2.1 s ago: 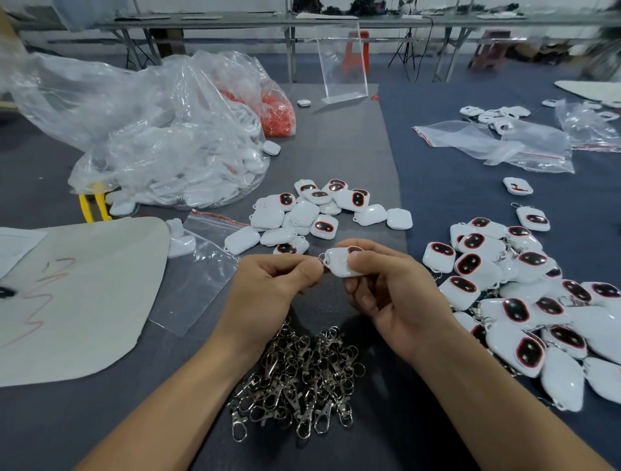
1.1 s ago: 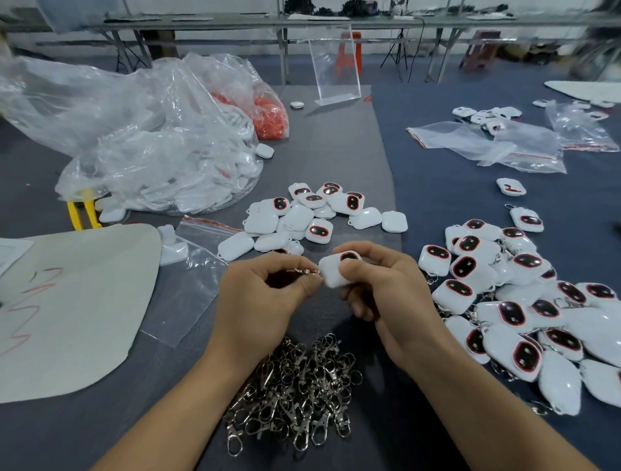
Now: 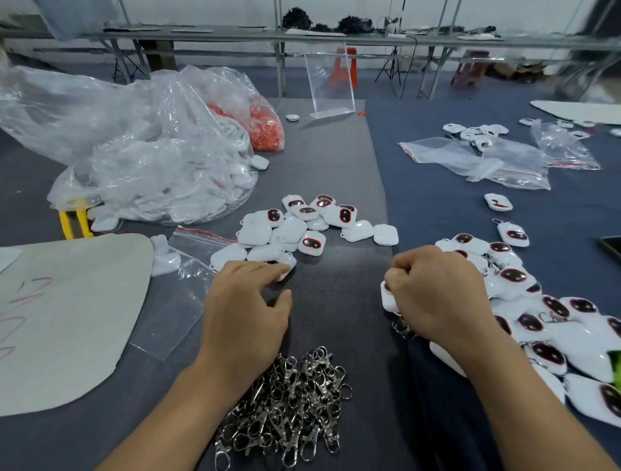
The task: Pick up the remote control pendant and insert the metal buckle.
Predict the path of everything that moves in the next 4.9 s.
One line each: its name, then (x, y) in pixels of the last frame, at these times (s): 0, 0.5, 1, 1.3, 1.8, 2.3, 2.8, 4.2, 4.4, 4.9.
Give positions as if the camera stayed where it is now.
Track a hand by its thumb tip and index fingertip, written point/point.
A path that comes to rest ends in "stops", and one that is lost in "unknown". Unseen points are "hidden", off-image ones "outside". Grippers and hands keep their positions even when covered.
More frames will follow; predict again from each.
white remote control pendant: (284, 265) (285, 279) (318, 287) (340, 272) (348, 290) (348, 290) (346, 293) (349, 289) (344, 284) (324, 294)
metal swivel buckle: hidden hidden hidden hidden (307, 310) (310, 297) (306, 295) (299, 296) (286, 298) (301, 308)
left hand: (284, 295)/(287, 268) (288, 292)/(291, 279) (301, 282)/(306, 272) (342, 352)/(342, 333) (312, 311)/(313, 313) (305, 295)/(307, 285) (301, 295)/(306, 277) (291, 292)/(293, 294) (287, 303)/(288, 305) (304, 317)/(315, 307)
right hand: (401, 274)/(407, 294) (315, 332)/(287, 303) (304, 302)/(308, 283) (329, 283)/(339, 279) (335, 305)/(321, 287) (311, 303)/(314, 307) (313, 298)/(309, 297) (319, 296)/(313, 278) (334, 290)/(337, 281) (327, 291)/(320, 281)

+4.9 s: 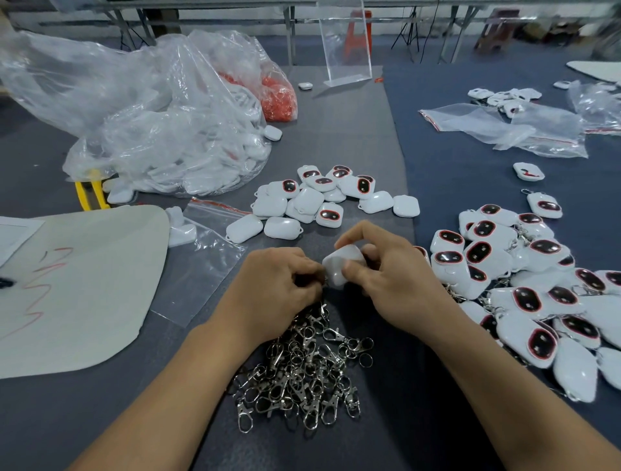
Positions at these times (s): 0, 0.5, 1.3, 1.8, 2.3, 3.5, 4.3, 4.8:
white remote control pendant: (343, 264) (342, 264) (348, 262) (351, 261) (350, 254) (348, 250) (353, 249) (346, 251)
metal swivel buckle: (319, 279) (319, 279) (316, 270) (321, 273) (328, 279) (320, 265) (330, 263) (314, 271)
left hand: (323, 288)/(333, 278) (322, 287)/(333, 278) (323, 276)/(326, 268) (331, 277)/(333, 271) (335, 264)/(337, 259) (329, 266)/(329, 272) (343, 266)/(345, 271) (320, 270)/(313, 283)
right hand: (346, 262)/(338, 251) (345, 262)/(337, 252) (350, 263)/(346, 253) (351, 263)/(346, 249) (350, 259)/(344, 246) (351, 246)/(342, 233) (357, 245)/(344, 239) (346, 247)/(336, 238)

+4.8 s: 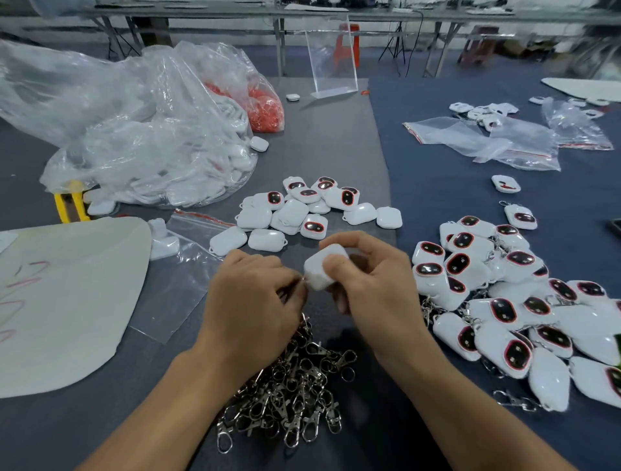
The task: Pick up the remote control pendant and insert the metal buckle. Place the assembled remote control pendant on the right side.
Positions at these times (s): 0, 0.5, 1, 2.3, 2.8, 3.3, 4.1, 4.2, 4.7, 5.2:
white remote control pendant: (325, 266) (410, 295) (413, 307) stops
white remote control pendant: (313, 226) (313, 226) (313, 226) (332, 267) (338, 258) (330, 270) (339, 262) (338, 262) (333, 264) (328, 260)
metal swivel buckle: (297, 285) (399, 309) hidden hidden hidden hidden hidden hidden hidden hidden
metal swivel buckle: hidden (307, 321) (303, 293) (293, 267) (302, 268) (298, 276) (305, 283) (304, 284) (301, 288) (293, 290)
left hand: (303, 283)/(296, 297) (310, 326)/(324, 314) (301, 296)/(305, 288) (290, 268)/(293, 273) (301, 275)/(303, 263) (301, 279)/(295, 283) (303, 285)/(305, 280) (302, 287)/(305, 281) (299, 288)/(305, 283) (301, 294)/(300, 295)
right hand: (328, 260)/(317, 252) (401, 259)/(407, 278) (317, 279)/(299, 235) (309, 280)/(324, 271) (302, 273)/(305, 269) (303, 278)/(297, 279) (308, 278)/(306, 278) (305, 280)/(307, 279) (301, 282)/(301, 282) (332, 273)/(317, 257)

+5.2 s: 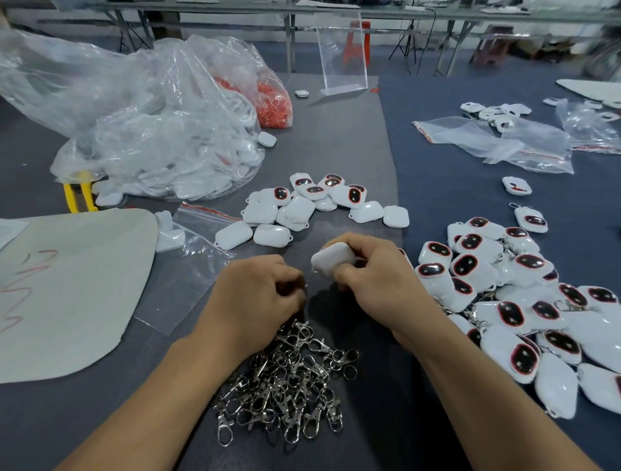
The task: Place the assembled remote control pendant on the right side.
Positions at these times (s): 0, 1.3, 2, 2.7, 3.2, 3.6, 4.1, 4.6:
white remote control pendant: (333, 257) (322, 278) (327, 264) (324, 259) (326, 255) (318, 263) (321, 258) (324, 255)
metal swivel buckle: (297, 286) (299, 280) (310, 295) (305, 291) (310, 281) (297, 284) (302, 285) (298, 268)
left hand: (305, 291)/(304, 291) (306, 290)/(309, 283) (320, 278)/(318, 271) (317, 269)/(316, 270) (319, 272)/(321, 262) (300, 282)/(287, 301) (321, 265)/(321, 280) (309, 270)/(314, 268)
right hand: (336, 270)/(321, 253) (326, 284)/(314, 269) (330, 271)/(317, 261) (326, 266)/(315, 251) (327, 259)/(315, 243) (321, 265)/(306, 249) (320, 266)/(308, 249) (328, 258)/(314, 245)

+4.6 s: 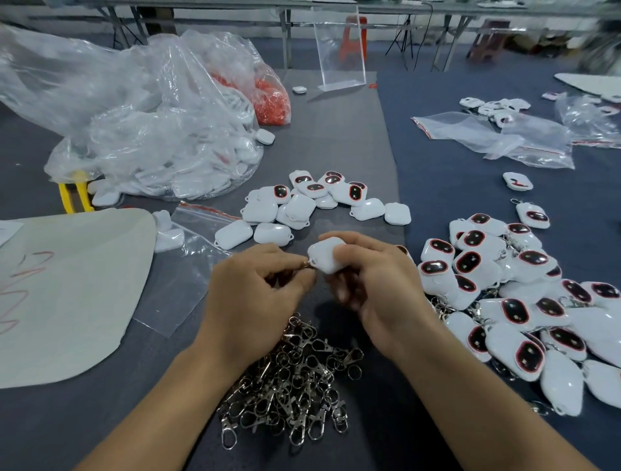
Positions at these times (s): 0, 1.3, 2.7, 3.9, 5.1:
white remote control pendant: (327, 254) (416, 283) stops
white remote control pendant: (273, 234) (273, 234) (353, 284) (343, 275) (343, 267)
metal swivel buckle: hidden (304, 328) (306, 282) (305, 278) (281, 274)
left hand: (312, 270)/(317, 268) (296, 328)/(313, 321) (297, 284)/(306, 258) (302, 273)/(310, 259) (286, 283)/(283, 283)
right hand: (330, 257)/(316, 243) (318, 257)/(283, 223) (319, 282)/(319, 290) (310, 271)/(307, 274) (309, 274)/(306, 255)

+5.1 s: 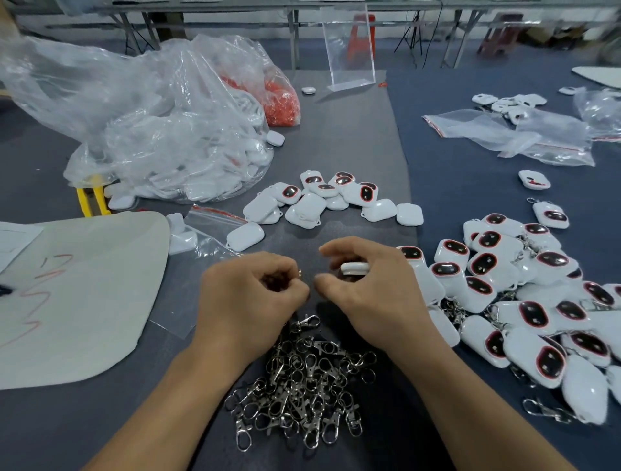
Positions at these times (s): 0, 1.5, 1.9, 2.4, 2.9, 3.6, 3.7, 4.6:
white remote control pendant: (355, 268) (339, 264) (335, 273) (333, 283) (344, 271) (342, 266) (342, 266) (335, 265)
metal swivel buckle: (294, 276) (299, 287) (313, 286) (309, 277) (321, 287) (316, 289) (315, 273) (311, 277)
left hand: (299, 285)/(296, 285) (307, 293)/(302, 297) (316, 298)/(330, 282) (318, 297)/(321, 291) (330, 275)/(326, 274) (330, 278)/(327, 268) (323, 278)/(326, 275) (314, 282)/(310, 293)
right hand: (321, 275)/(318, 256) (334, 264)/(329, 255) (326, 269)/(322, 263) (327, 282)/(320, 278) (340, 270)/(327, 265) (337, 264)/(328, 257) (338, 262)/(330, 254) (333, 260)/(327, 252)

